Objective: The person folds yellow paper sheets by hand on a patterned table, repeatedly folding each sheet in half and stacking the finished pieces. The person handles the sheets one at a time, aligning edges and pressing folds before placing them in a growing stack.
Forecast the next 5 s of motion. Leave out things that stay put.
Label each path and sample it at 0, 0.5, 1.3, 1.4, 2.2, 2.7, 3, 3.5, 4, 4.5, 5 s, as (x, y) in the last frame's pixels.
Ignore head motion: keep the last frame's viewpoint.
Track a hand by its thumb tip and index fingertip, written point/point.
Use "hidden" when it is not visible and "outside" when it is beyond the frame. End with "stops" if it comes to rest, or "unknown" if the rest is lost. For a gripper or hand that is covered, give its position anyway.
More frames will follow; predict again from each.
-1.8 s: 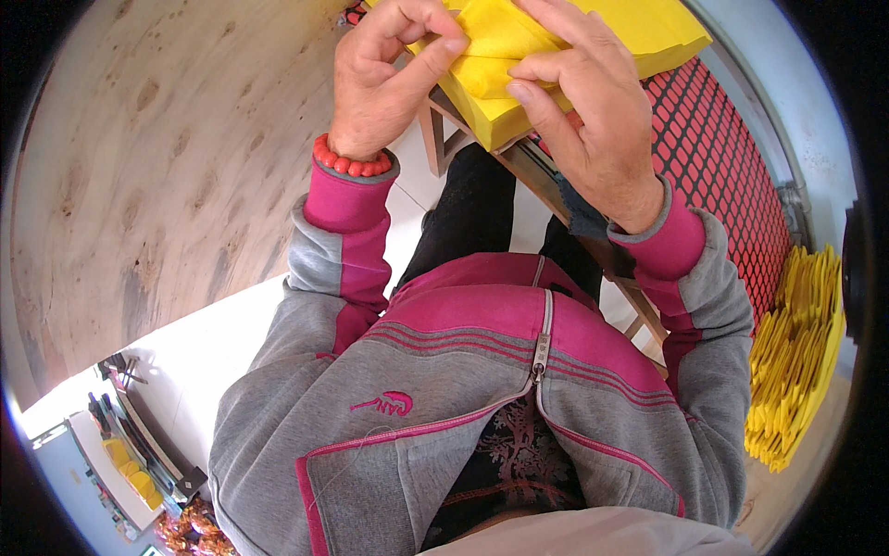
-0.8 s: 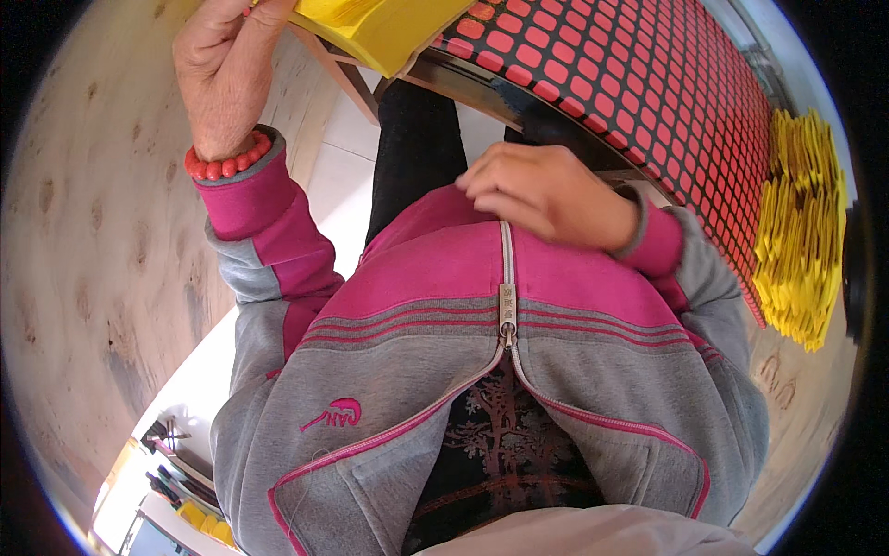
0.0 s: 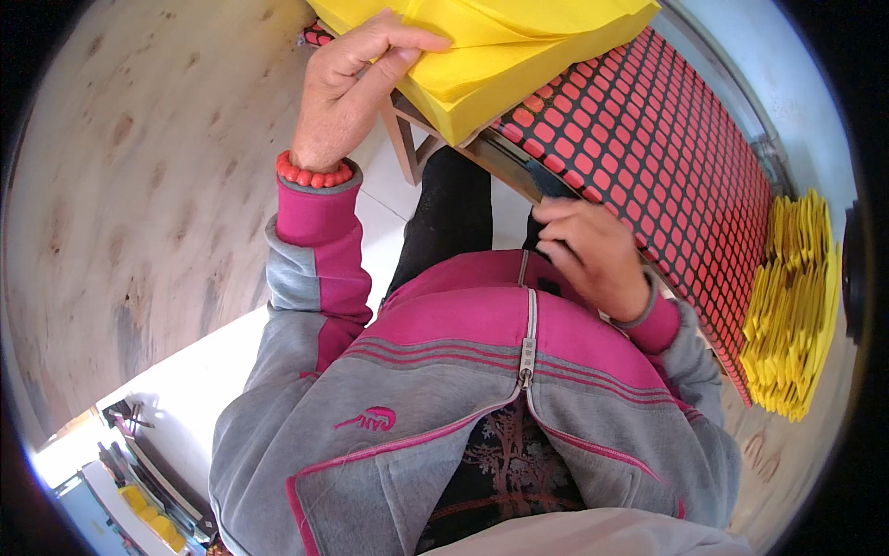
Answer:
bunch of yellow paper sheets: (486, 14) (458, 11) (463, 11) (463, 12) (465, 17) (463, 20) (464, 19) (462, 21) (463, 18) (463, 16) outside
left hand: (395, 53)/(423, 45) (397, 55)/(428, 53) (401, 55)/(404, 41) (402, 53)/(405, 39) (414, 55)/(407, 45) (404, 77)/(412, 55) (413, 54)/(409, 43) (402, 73)/(405, 50) (402, 75)/(405, 35) (412, 54)/(413, 54) (419, 54)/(415, 53)
right hand: (546, 250)/(552, 236) (480, 96)/(472, 59) (474, 70)/(488, 48) (476, 77)/(485, 54) (479, 70)/(497, 51) (477, 75)/(493, 58) (477, 73)/(494, 51) (473, 76)/(489, 59) (477, 75)/(493, 47) (479, 73)/(504, 54) (485, 70)/(491, 56)

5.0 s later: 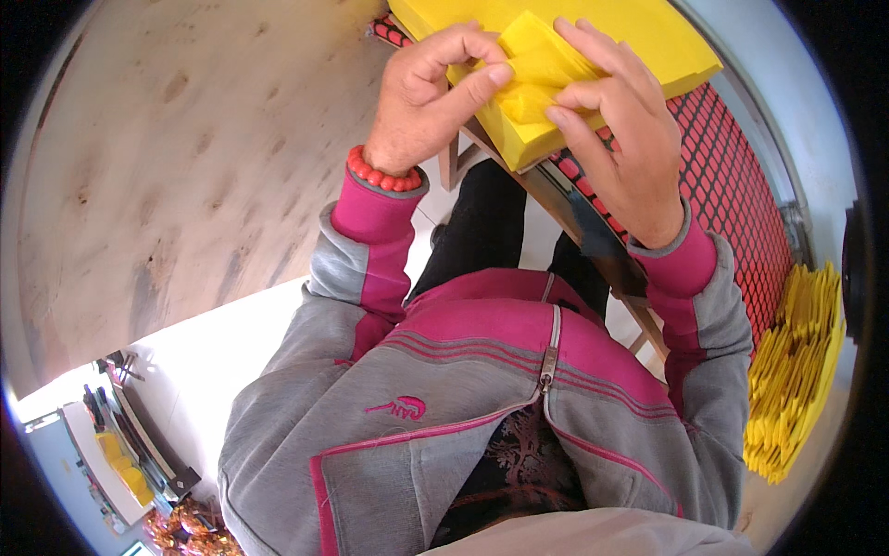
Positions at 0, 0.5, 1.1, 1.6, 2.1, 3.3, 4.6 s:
bunch of yellow paper sheets: (545, 31) (550, 27) (550, 35) (546, 41) (511, 105) (556, 43) (547, 48)
left hand: (502, 77)/(497, 74) (491, 84)/(499, 72) (505, 79)/(505, 66) (474, 74)/(487, 69) (479, 77)/(496, 68) (469, 63)/(499, 62) (482, 63)/(490, 51)
right hand: (564, 108)/(574, 97) (559, 106)/(573, 95) (555, 113)/(585, 95) (556, 115)/(575, 104) (559, 283)/(569, 272) (596, 143)/(605, 118) (556, 112)/(571, 98)

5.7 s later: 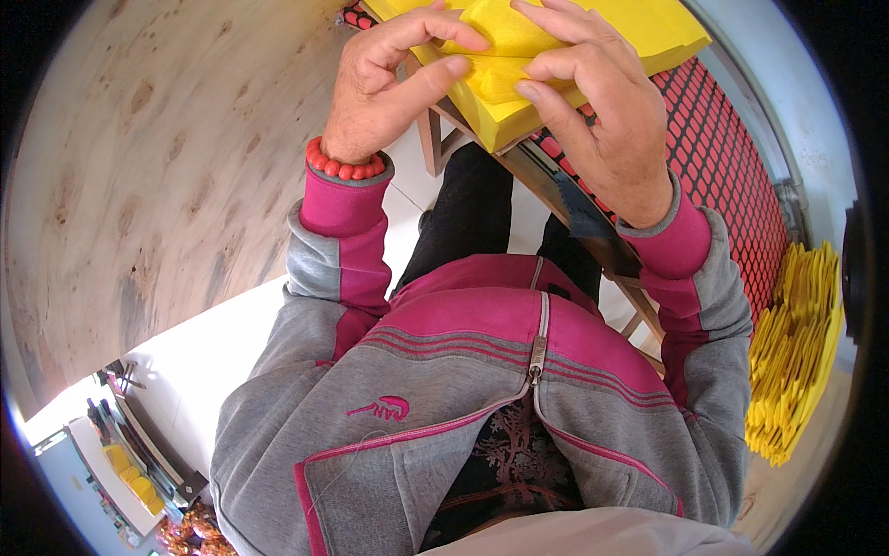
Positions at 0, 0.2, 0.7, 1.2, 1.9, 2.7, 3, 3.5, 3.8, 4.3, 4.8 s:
bunch of yellow paper sheets: (511, 22) (511, 23) (514, 15) (519, 13) (514, 22) (515, 27) (493, 83) (528, 61) (551, 23) (520, 13) (510, 16)
left hand: (451, 70)/(468, 52) (459, 69)/(461, 60) (449, 60)/(453, 51) (447, 51)/(451, 40) (456, 48)/(451, 41) (453, 77)/(481, 65) (448, 63)/(465, 55) (447, 55)/(477, 47) (469, 54)/(501, 57) (461, 45)/(494, 50) (443, 44)/(478, 43)
right hand: (527, 85)/(543, 70) (529, 86)/(545, 72) (532, 86)/(554, 61) (527, 91)/(544, 61) (532, 87)/(547, 71) (521, 83)/(533, 63) (621, 222)/(625, 202) (589, 221)/(596, 209) (571, 245)/(579, 231) (548, 118)/(556, 87) (533, 99)/(538, 78)

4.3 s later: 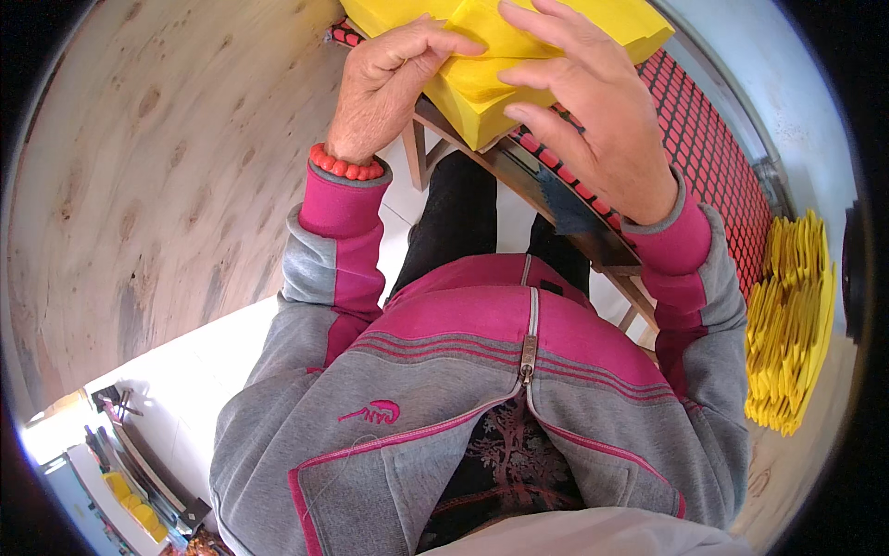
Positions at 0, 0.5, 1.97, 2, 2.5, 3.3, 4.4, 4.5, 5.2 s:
left hand: (443, 51)/(472, 55) (426, 52)/(457, 51) (430, 63)/(436, 52) (432, 66)/(437, 53) (445, 67)/(439, 35) (436, 60)/(434, 47) (435, 81)/(444, 57) (439, 82)/(448, 56) (435, 62)/(439, 45)
right hand: (524, 108)/(528, 80) (509, 94)/(513, 75) (509, 84)/(522, 71) (510, 84)/(522, 71) (511, 82)/(525, 62) (514, 84)/(529, 64) (509, 83)/(524, 67) (511, 82)/(524, 66) (513, 85)/(517, 73)

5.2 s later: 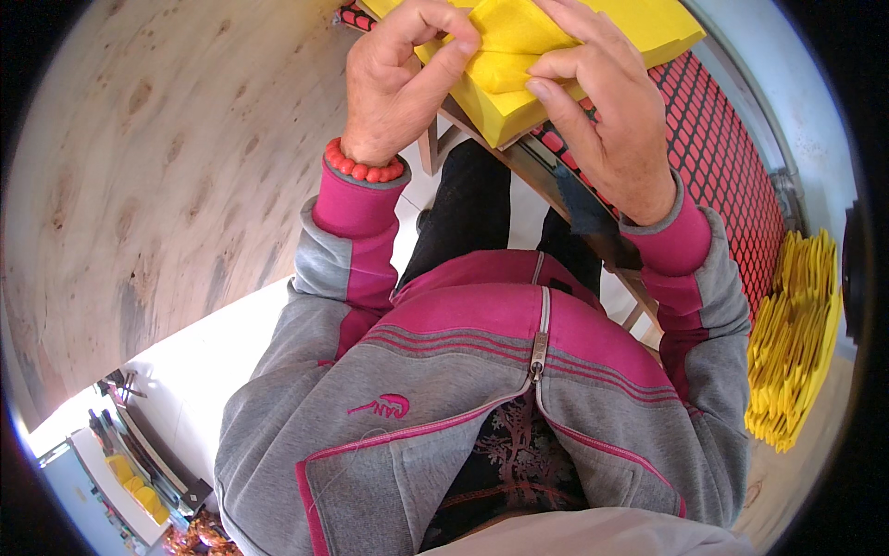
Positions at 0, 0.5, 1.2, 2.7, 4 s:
bunch of yellow paper sheets: (521, 19) (525, 25) (493, 67) (527, 9) (522, 13)
left hand: (454, 51)/(460, 33) (457, 69)/(471, 57) (432, 42)/(454, 27) (461, 54)/(487, 55) (454, 55)/(459, 41)
right hand: (542, 83)/(548, 70) (543, 80)/(558, 62) (583, 200)/(593, 183) (544, 96)/(553, 71) (535, 85)/(554, 60)

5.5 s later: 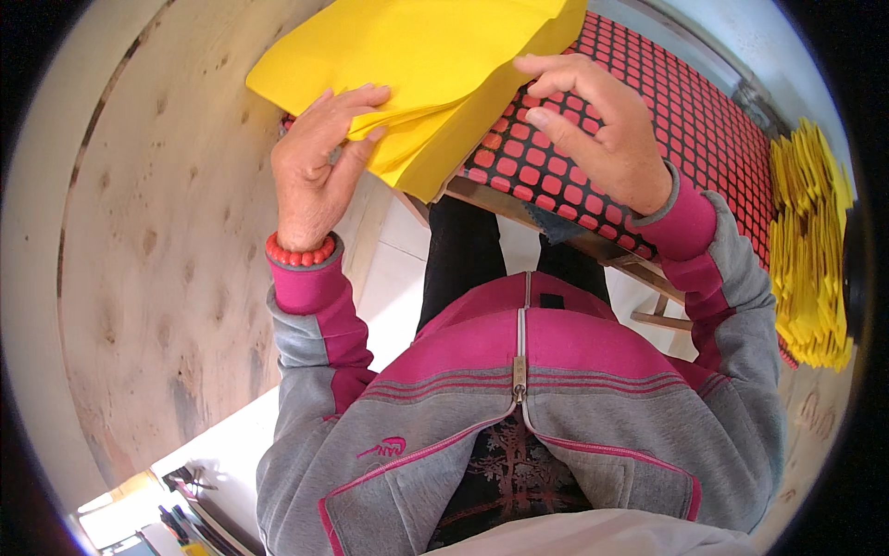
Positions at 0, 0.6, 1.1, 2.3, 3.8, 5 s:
bunch of yellow paper sheets: (417, 49) (519, 40) (629, 119) (639, 156) (652, 155) (650, 157)
left hand: (372, 125)/(376, 108) (480, 124)/(520, 83) (711, 225)/(722, 211) (632, 124)/(624, 80) (641, 139)/(638, 94) (641, 137)/(632, 92)
right hand: (539, 117)/(542, 93) (624, 2)/(543, 33) (696, 106)/(685, 102) (693, 98)/(688, 86) (699, 101)/(702, 99) (707, 105)/(709, 112)

